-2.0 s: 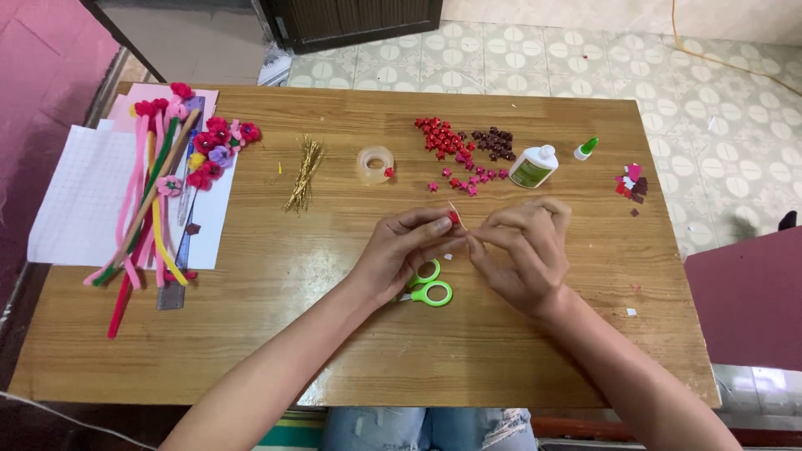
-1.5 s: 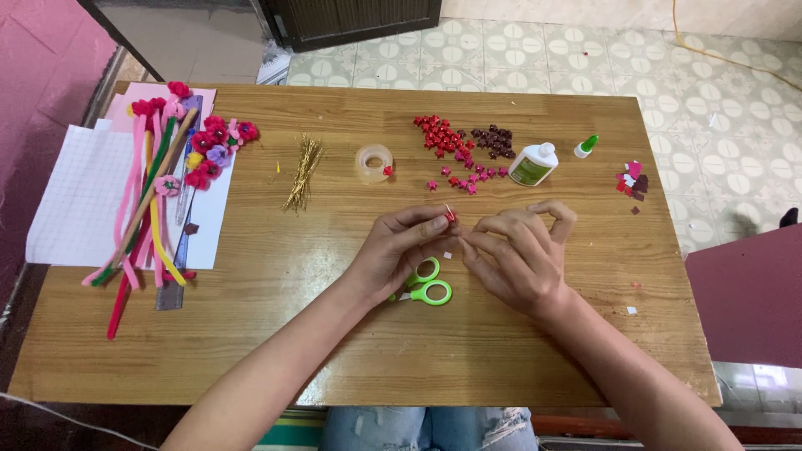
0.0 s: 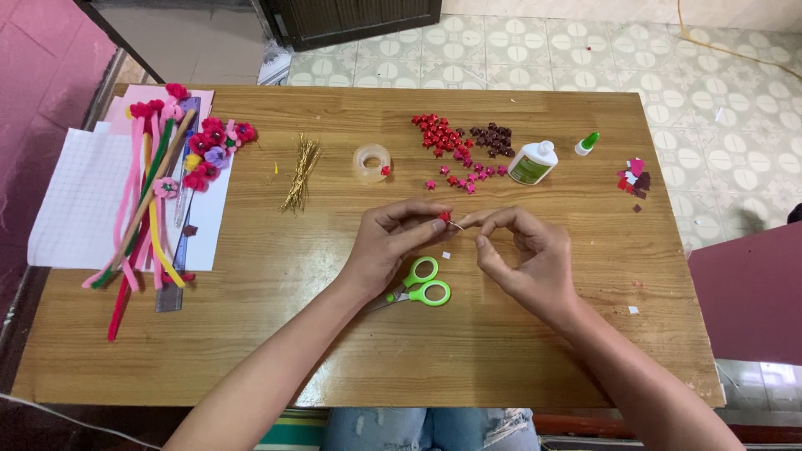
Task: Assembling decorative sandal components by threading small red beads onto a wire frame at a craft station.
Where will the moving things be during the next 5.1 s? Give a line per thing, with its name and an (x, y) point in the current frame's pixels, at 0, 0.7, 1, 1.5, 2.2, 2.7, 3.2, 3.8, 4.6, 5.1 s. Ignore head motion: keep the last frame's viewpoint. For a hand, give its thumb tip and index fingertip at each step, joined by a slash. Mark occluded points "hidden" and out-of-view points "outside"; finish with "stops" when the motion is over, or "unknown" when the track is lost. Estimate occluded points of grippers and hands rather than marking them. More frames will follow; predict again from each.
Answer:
red star bead: (445, 217) (446, 217) (446, 218) (446, 217) (445, 217) (452, 224) (453, 225) (434, 205) (462, 206) (482, 207)
left hand: (442, 226)/(443, 209) (446, 227)/(447, 209) (442, 227)/(445, 211) (444, 228)/(446, 209) (444, 227)/(445, 211) (450, 235)/(450, 217) (451, 236)/(453, 220) (436, 215)/(434, 194) (448, 225)/(450, 223) (448, 232)/(456, 231)
right hand: (475, 237)/(479, 237) (475, 236)/(479, 236) (472, 234)/(475, 233) (476, 235)/(478, 234) (469, 232)/(467, 232) (475, 233)/(473, 232) (470, 235)/(467, 236) (462, 232)/(466, 215) (473, 220)/(477, 183) (483, 210)/(475, 199)

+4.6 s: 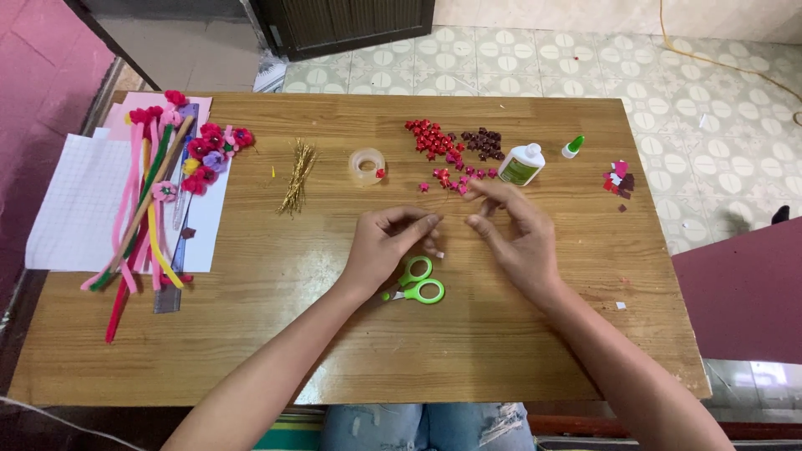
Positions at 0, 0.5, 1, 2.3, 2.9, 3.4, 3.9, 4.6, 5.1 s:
red star bead: (454, 204) (472, 204) (464, 210) (467, 155) hidden hidden (395, 176) stops
left hand: (441, 223)/(442, 221) (441, 230)/(448, 228) (440, 231)/(444, 220) (373, 202)/(348, 141) (370, 189)/(339, 135) (371, 191)/(345, 137) (373, 193)/(344, 140) (370, 196)/(346, 140) (245, 159)/(245, 155)
right hand: (465, 217)/(468, 181) (474, 208)/(467, 197) (460, 216)/(457, 204) (465, 164)/(468, 154) (411, 150)/(419, 154) (388, 152)/(398, 153) (393, 148)/(402, 148) (428, 157)/(410, 155) (455, 167)/(429, 150)

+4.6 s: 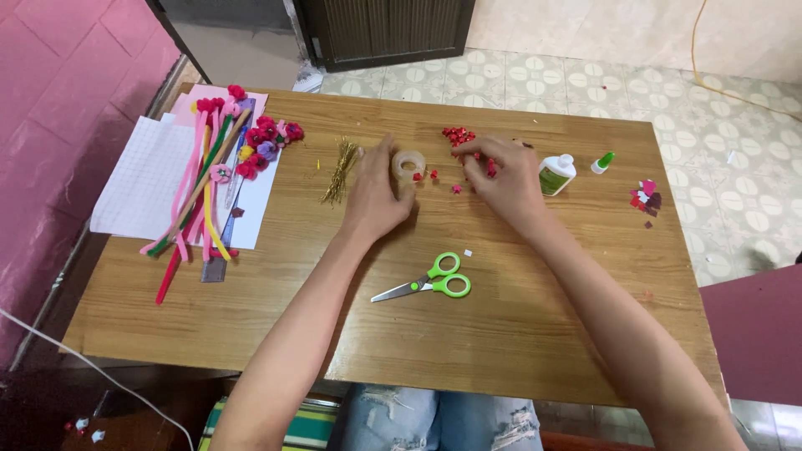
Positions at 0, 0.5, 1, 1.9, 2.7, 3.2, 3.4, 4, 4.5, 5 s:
bundle of gold wires: (340, 172) (340, 172) (347, 162) (344, 168) (342, 168) (322, 176) (317, 185) (334, 175) stops
left hand: (409, 190)/(393, 137) (299, 149)/(299, 146) (347, 162)/(338, 162) (329, 146)/(328, 147) (318, 135)/(315, 134) (304, 134)/(308, 135) (276, 121)/(281, 119) (292, 119)/(292, 122) (407, 168)/(410, 164) (467, 218)/(474, 208)
right hand: (469, 157)/(454, 153) (495, 166)/(472, 149) (483, 191)/(464, 176) (478, 196)/(456, 184) (381, 200)/(363, 178) (338, 179)/(335, 181) (338, 177)/(339, 183) (359, 174)/(359, 174) (462, 174)/(464, 146) (570, 171)/(568, 154)

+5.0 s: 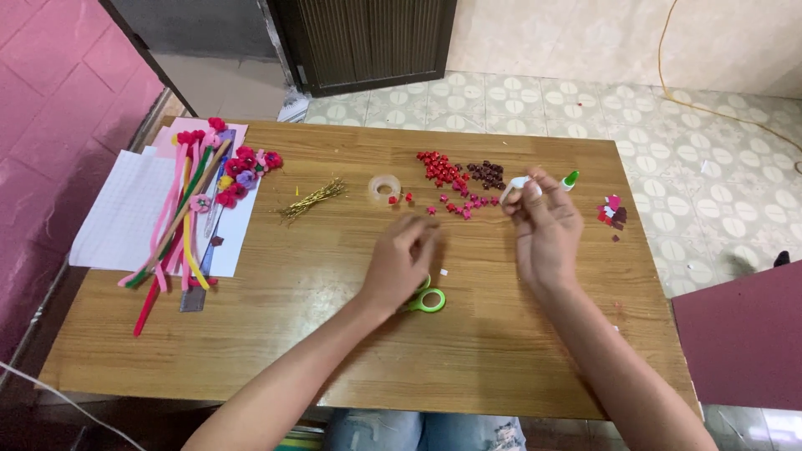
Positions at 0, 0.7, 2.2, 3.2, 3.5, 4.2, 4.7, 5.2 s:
left hand: (437, 236)/(444, 226) (432, 217)/(431, 215) (441, 233)/(448, 225) (444, 236)/(448, 227) (443, 237)/(448, 228) stops
right hand: (532, 188)/(530, 172) (545, 187)/(541, 180) (458, 236)/(459, 233) (461, 236)/(459, 232) (462, 238)/(460, 233) (456, 237)/(456, 231) (452, 238)/(450, 230) (447, 245)/(444, 234)

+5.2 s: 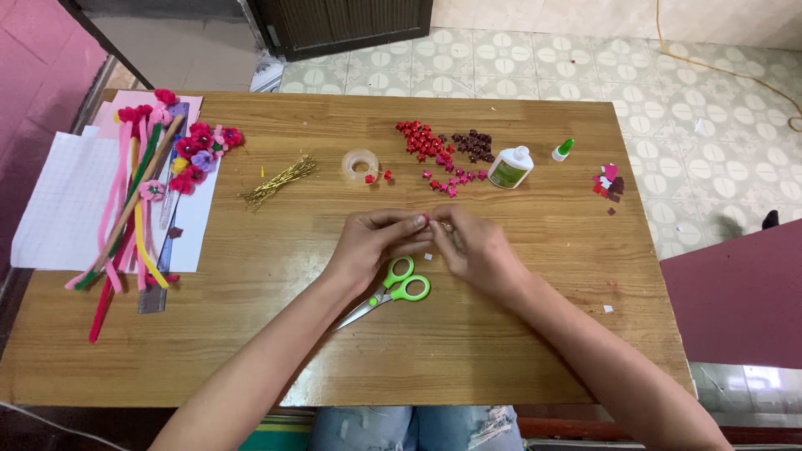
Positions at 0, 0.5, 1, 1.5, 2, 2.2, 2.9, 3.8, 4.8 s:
left hand: (426, 225)/(426, 215) (425, 220)/(429, 209) (427, 220)/(428, 206) (424, 227)/(425, 217) (426, 228)/(432, 231) (424, 230)/(425, 219) (423, 220)/(426, 208) (425, 225)/(426, 212) (424, 221)/(424, 206)

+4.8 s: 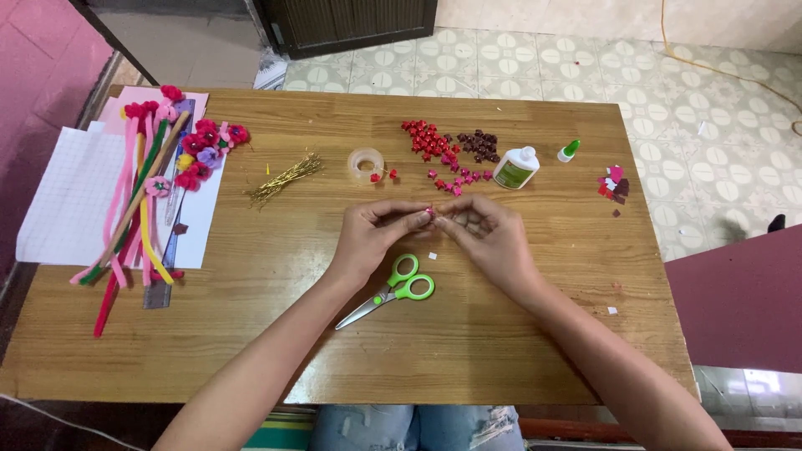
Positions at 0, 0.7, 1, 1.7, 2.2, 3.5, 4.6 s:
pink star bead: (430, 212) (429, 215) (434, 214) (410, 195) (415, 199) (427, 215) (423, 209)
thin gold wire piece: hidden (437, 220) (443, 213) (457, 194) hidden (541, 148) (553, 114)
left hand: (430, 219)/(429, 204) (431, 222)/(434, 209) (434, 220)/(438, 210) (411, 200)/(411, 189) (410, 204)/(414, 196) (422, 221)/(428, 213) (416, 215)/(422, 204)
right hand: (438, 222)/(438, 205) (442, 222)/(434, 218) (443, 219)/(439, 213) (463, 194)/(464, 192) (547, 141)/(551, 147) (547, 145)/(553, 147) (603, 119)/(598, 132)

